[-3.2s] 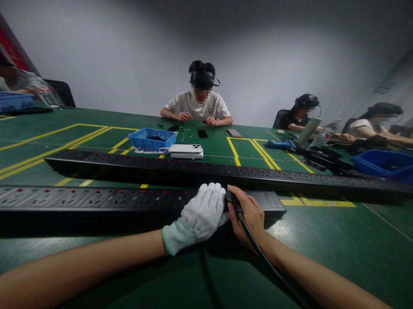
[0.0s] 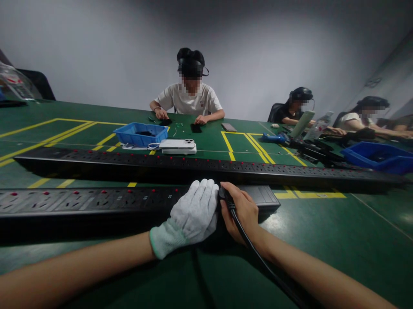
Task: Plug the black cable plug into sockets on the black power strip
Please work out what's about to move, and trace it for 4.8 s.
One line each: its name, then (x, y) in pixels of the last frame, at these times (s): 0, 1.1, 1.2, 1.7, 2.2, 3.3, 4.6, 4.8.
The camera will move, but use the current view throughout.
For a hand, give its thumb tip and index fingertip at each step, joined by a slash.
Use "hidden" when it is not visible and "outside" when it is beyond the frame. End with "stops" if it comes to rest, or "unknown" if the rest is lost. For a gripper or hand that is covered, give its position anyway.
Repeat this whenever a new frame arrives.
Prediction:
black cable plug: (225, 196) (224, 196) (224, 196) (224, 195) (225, 195) (235, 187) (204, 188) (204, 192)
long black power strip: (139, 204) (124, 206) (123, 207) (124, 206) (124, 207) (120, 208) (94, 209) (95, 207)
left hand: (214, 213)/(219, 189) (217, 212)/(218, 188) (216, 212)/(217, 188) (216, 213)/(217, 188) (217, 212)/(217, 188) (214, 214)/(216, 189) (194, 215)/(191, 188) (194, 215)/(193, 189)
right hand: (225, 202)/(222, 184) (223, 201)/(221, 185) (223, 201)/(221, 185) (223, 202)/(221, 185) (223, 201)/(222, 185) (233, 190)/(231, 177) (201, 191)/(198, 183) (203, 194)/(201, 182)

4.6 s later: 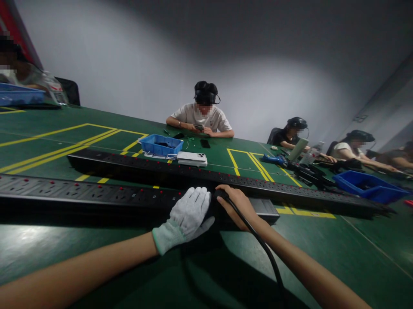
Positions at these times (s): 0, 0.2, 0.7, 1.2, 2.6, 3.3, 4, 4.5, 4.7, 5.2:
long black power strip: (141, 202) (140, 201) (147, 202) (156, 202) stops
right hand: (219, 197)/(216, 190) (220, 199)/(219, 189) (218, 207)/(217, 193) (218, 208)/(217, 192) (219, 208)/(216, 192) (214, 213)/(217, 192) (215, 215)/(217, 193) stops

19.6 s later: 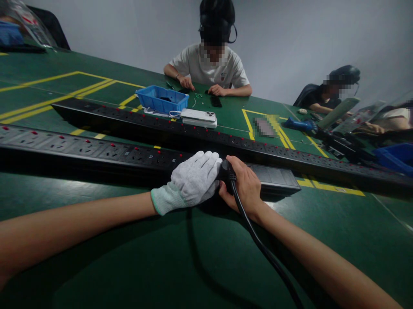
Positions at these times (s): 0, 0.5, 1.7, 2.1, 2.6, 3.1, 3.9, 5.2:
black cable plug: (228, 168) (228, 168) (229, 176) (257, 187) (311, 179) (265, 177) (258, 179) (256, 180)
long black power strip: (150, 163) (150, 163) (130, 164) (141, 171) (165, 171) (164, 169) (169, 169) (185, 169)
left hand: (216, 182)/(224, 163) (216, 182)/(222, 163) (205, 188)/(198, 162) (224, 197)/(218, 167) (249, 202)/(242, 172) (249, 202)/(244, 170) (251, 194)/(249, 164) (246, 190)/(251, 168)
right hand: (224, 181)/(227, 157) (223, 181)/(227, 157) (221, 185)/(228, 164) (252, 189)/(255, 175) (309, 179)/(312, 166) (259, 181)/(263, 170) (255, 185)/(259, 168) (253, 192)/(260, 168)

